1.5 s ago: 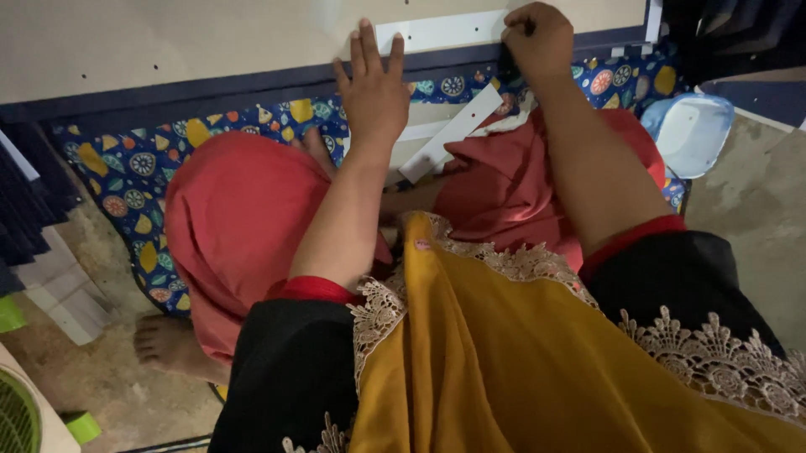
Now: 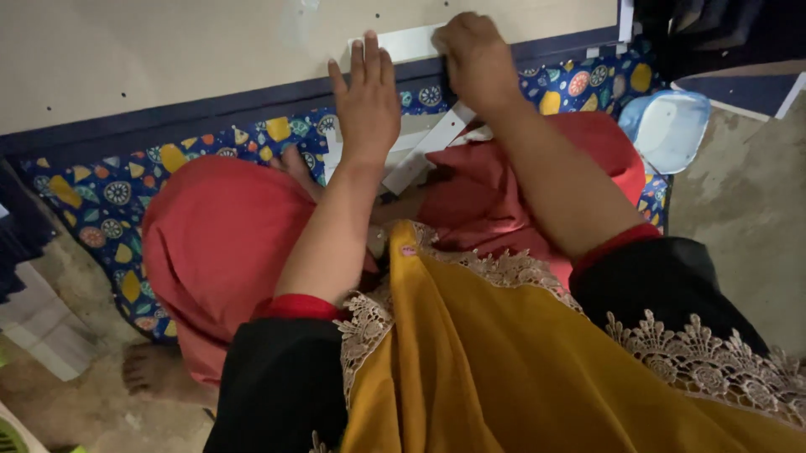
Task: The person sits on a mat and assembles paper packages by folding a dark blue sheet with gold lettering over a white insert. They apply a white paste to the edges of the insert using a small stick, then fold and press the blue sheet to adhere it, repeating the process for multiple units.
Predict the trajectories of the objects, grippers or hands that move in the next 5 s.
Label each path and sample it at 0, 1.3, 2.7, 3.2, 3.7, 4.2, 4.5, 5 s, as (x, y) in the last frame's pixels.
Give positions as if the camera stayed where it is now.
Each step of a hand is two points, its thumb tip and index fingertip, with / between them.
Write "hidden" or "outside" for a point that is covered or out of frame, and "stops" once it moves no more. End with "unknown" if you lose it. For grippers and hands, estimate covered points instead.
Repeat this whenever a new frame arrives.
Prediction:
dark blue paper sheet with gold lettering and beige back: (277, 48) (277, 48) (282, 27) (270, 38) (277, 36) (270, 73) stops
white card strip with two holes: (413, 44) (409, 45) (419, 39) (461, 22) (462, 20) outside stops
white card strip with two holes: (306, 15) (306, 15) (306, 15) (306, 15) (306, 15) (327, 12) (269, 198) (143, 340)
left hand: (386, 87)/(384, 47) (431, 92)/(430, 38) (413, 98)/(391, 40) (420, 75)/(417, 34) (368, 47)/outside (360, 36)/(342, 15) (362, 73)/(351, 48) (194, 147)/(44, 140)
right hand: (460, 47)/(443, 34) (475, 28)/(464, 19) (490, 10)/outside outside outside (414, 51)/(415, 29) (398, 93)/(382, 98) (371, 103)/(382, 100)

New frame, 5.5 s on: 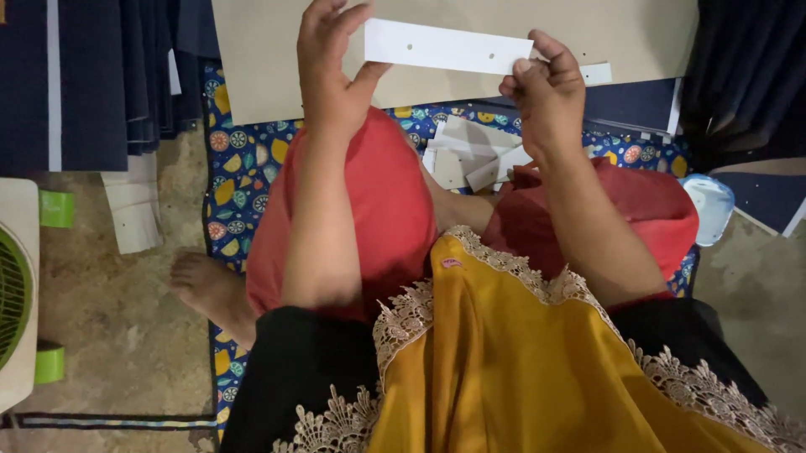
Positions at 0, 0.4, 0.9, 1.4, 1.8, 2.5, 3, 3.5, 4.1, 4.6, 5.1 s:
dark blue paper sheet with gold lettering and beige back: (441, 76) (441, 76) (415, 64) (442, 32) (424, 23) stops
white card strip with two holes: (447, 47) (357, 49) (398, 23) (344, 13) (267, 11) (273, 11) (294, 27) (296, 29) (252, 1) (269, 4) (284, 18)
left hand: (388, 57)/(367, 8) (349, 71)/(314, 29) (301, 101)/(304, 63) (321, 91)/(301, 75) (323, 93)/(304, 84) (322, 87)/(309, 83) unknown
right hand: (518, 65)/(533, 41) (459, 75)/(461, 43) (464, 53)/(472, 33) (426, 47)/(427, 39) (399, 62)/(399, 57) (396, 68)/(396, 62) (395, 70)/(402, 70) (396, 70)/(407, 73) (380, 75)/(377, 62) (386, 96)/(358, 65) (387, 98)/(356, 67)

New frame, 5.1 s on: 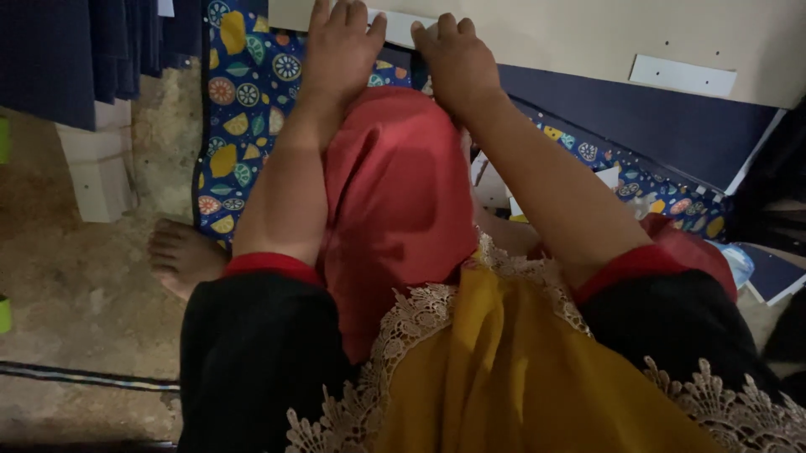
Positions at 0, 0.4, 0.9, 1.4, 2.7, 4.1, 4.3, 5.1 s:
dark blue paper sheet with gold lettering and beige back: (554, 31) (554, 31) (554, 31) (554, 31) (554, 31) outside outside outside
white card strip with two holes: (397, 26) (394, 11) (389, 2) outside (413, 6) outside stops
left hand: (368, 39)/(379, 8) (363, 21)/outside (381, 50)/(394, 1) (378, 45)/outside (404, 48)/outside (509, 40)/outside (586, 107)/(594, 40) (623, 107)/(647, 36)
right hand: (444, 71)/(417, 19) (442, 54)/(418, 6) (436, 62)/(415, 8) (421, 29)/outside (461, 55)/(456, 12) (616, 160)/(612, 143) (642, 121)/(651, 103) (642, 98)/(659, 71)

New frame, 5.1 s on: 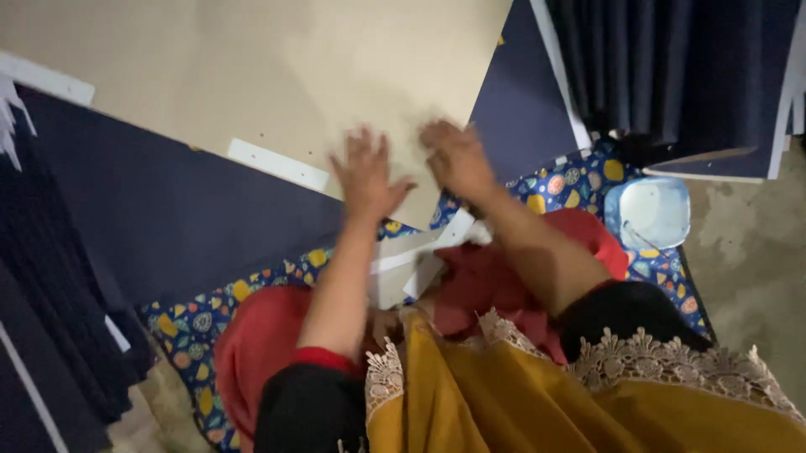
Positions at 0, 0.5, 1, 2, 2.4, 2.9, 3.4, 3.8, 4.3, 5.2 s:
dark blue paper sheet with gold lettering and beige back: (290, 76) (319, 102) (335, 135) (332, 159) (326, 147) (329, 150) (319, 151) stops
left hand: (413, 180)/(385, 135) (405, 222)/(410, 194) (335, 234)/(352, 231) (254, 216)/(249, 210) (322, 223)/(308, 177) (308, 205)/(298, 171) (299, 202)/(275, 172) (309, 197)/(289, 165) (311, 195)/(292, 168) (269, 194)/(244, 173)
right hand: (427, 160)/(419, 140) (456, 173)/(434, 147) (438, 198)/(441, 193) (395, 212)/(373, 198) (353, 205)/(351, 152) (359, 177)/(345, 144) (353, 169)/(337, 135) (344, 170)/(342, 134) (344, 166)/(341, 137) (327, 179)/(322, 150)

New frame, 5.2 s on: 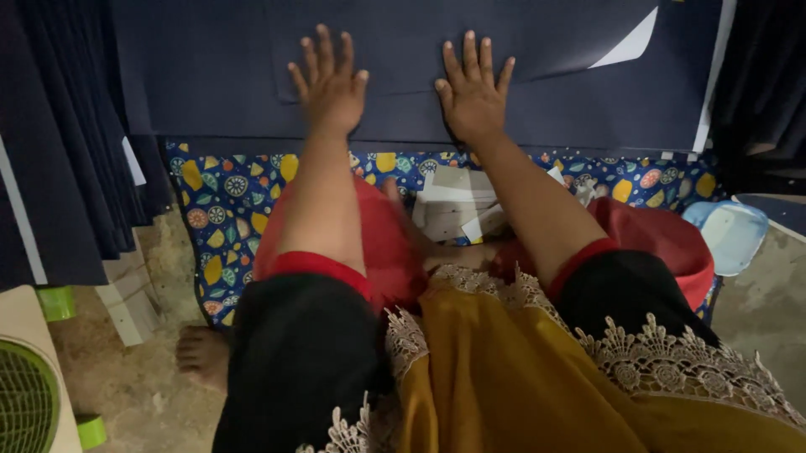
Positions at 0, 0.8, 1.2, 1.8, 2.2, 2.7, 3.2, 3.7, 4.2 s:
dark blue paper sheet with gold lettering and beige back: (441, 44) (449, 38) (443, 50) (432, 42) (432, 45) (449, 2) outside (427, 30) (443, 38)
left hand: (364, 70)/(344, 31) (377, 92)/(327, 33) (376, 90)/(325, 32) (371, 85)/(327, 32) (363, 79)/(327, 41) (419, 113)/(410, 63) (410, 90)/(389, 38) (367, 56)/(325, 16) (300, 72)/(260, 69)
right hand: (439, 78)/(447, 42) (412, 85)/(415, 46) (576, 64)/(600, 31) (446, 108)/(473, 57) (362, 139)/(367, 92) (532, 106)/(544, 80) (481, 102)/(484, 77) (500, 100)/(515, 65) (393, 142)/(405, 91)

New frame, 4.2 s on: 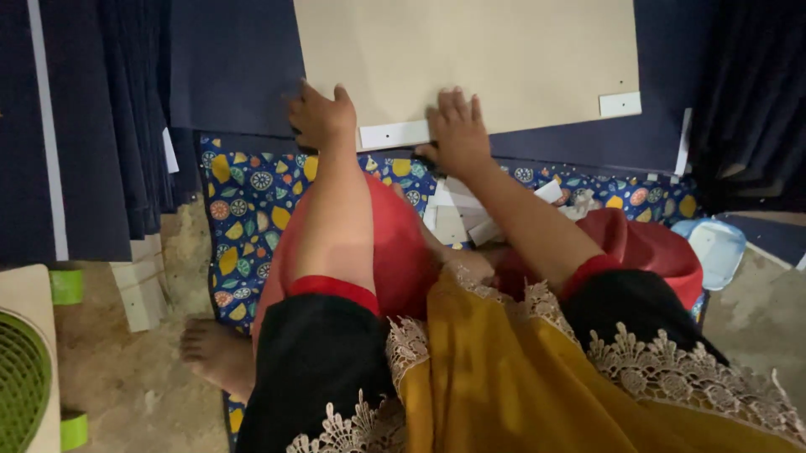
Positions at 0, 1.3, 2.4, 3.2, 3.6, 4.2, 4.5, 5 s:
dark blue paper sheet with gold lettering and beige back: (466, 63) (566, 58) (498, 71) (495, 70) (468, 76) (463, 86) (460, 93) (457, 94)
left hand: (337, 84)/(301, 80) (457, 121)/(491, 66) (440, 111)/(457, 95) (446, 128)/(483, 98) (434, 122)/(470, 87) (453, 129)/(469, 95) (454, 131)/(468, 98) (455, 135)/(464, 101)
right hand: (415, 151)/(428, 107) (593, 150)/(594, 141) (539, 188)/(545, 142) (588, 147)/(604, 126) (539, 143)/(542, 110) (526, 137)/(527, 112) (531, 138)/(523, 117) (522, 147)/(518, 122)

